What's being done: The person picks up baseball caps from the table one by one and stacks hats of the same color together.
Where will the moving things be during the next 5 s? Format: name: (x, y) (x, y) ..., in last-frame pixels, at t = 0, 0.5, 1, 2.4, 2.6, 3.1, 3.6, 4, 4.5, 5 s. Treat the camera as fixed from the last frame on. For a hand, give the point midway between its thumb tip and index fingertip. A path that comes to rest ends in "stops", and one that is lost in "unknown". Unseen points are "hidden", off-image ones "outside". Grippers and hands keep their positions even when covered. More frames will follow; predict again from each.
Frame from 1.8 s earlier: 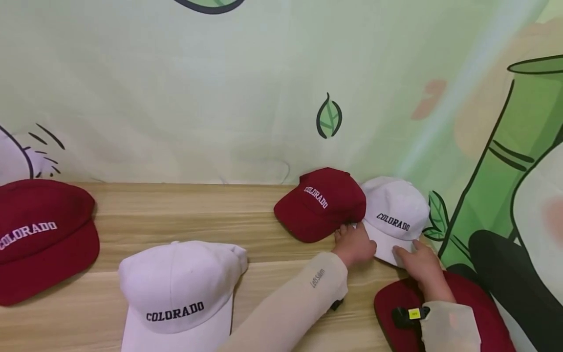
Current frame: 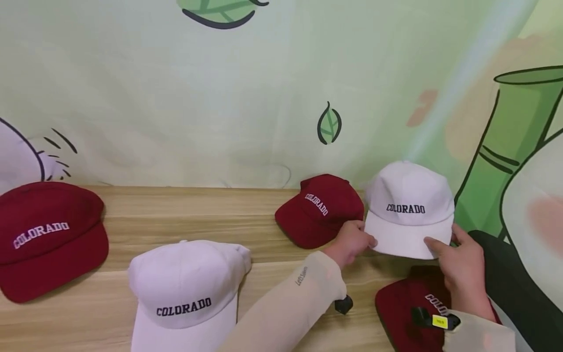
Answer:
white Colorado baseball cap: (408, 209) (397, 201) (383, 195) (333, 195) (324, 196) (289, 202) (264, 209) (244, 217) (213, 237) (197, 258)
left hand: (365, 231) (350, 217) (333, 212) (277, 211) (265, 212) (232, 218) (205, 226) (185, 233) (159, 252) (145, 272)
right hand: (422, 225) (414, 219) (399, 216) (349, 220) (339, 221) (310, 228) (286, 234) (269, 240) (245, 254) (230, 268)

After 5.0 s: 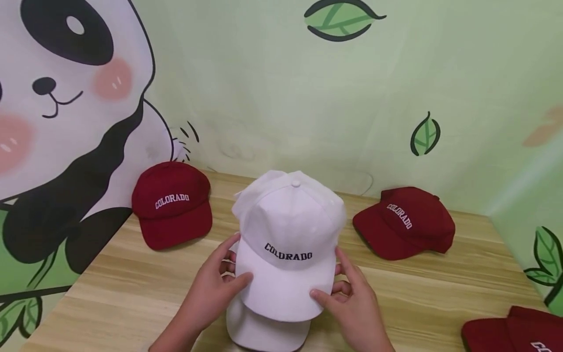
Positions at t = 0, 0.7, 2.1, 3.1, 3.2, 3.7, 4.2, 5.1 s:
white Colorado baseball cap: (289, 244) (278, 264) (275, 278) (274, 278) (274, 278) (272, 278) (272, 279) (265, 278)
left hand: (247, 246) (239, 266) (238, 289) (237, 290) (236, 290) (235, 288) (232, 285) (214, 267)
right hand: (317, 259) (305, 278) (298, 300) (299, 298) (299, 298) (300, 298) (308, 291) (305, 273)

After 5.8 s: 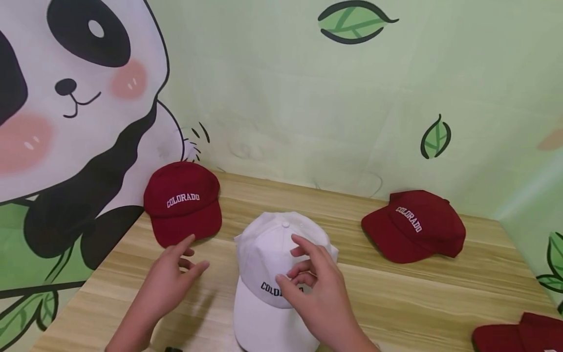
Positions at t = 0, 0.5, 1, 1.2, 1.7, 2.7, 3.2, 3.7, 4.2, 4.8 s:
left hand: (205, 244) (195, 235) (187, 228) (183, 227) (171, 224) (153, 209) (159, 211) (158, 214) (160, 216) (168, 216)
right hand: (281, 250) (261, 238) (247, 227) (244, 227) (228, 224) (212, 216) (207, 215) (204, 214) (204, 217) (201, 220)

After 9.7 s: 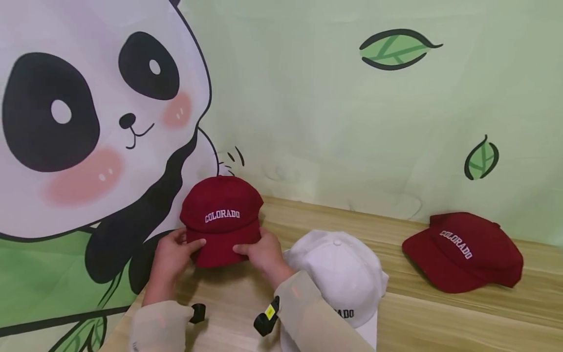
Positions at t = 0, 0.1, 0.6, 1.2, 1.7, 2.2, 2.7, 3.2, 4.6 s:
red Colorado baseball cap: (222, 220) (221, 218) (222, 206) (234, 196) (275, 192) (319, 195) (363, 206) (405, 226) (460, 282)
left hand: (199, 229) (200, 226) (201, 217) (211, 207) (246, 202) (286, 205) (323, 215) (355, 231) (403, 274)
right hand: (241, 233) (241, 230) (249, 215) (274, 208) (316, 209) (362, 221) (409, 239) (445, 263) (485, 313)

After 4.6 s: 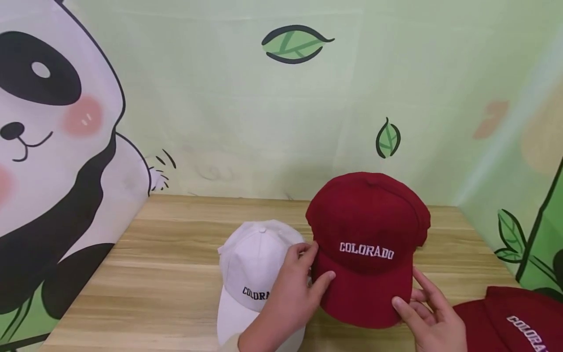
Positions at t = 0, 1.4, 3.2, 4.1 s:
red Colorado baseball cap: (367, 248) (364, 299) (349, 313) (352, 315)
left hand: (319, 250) (325, 303) (316, 327) (316, 332)
right hand: (390, 272) (386, 322) (370, 342) (374, 342)

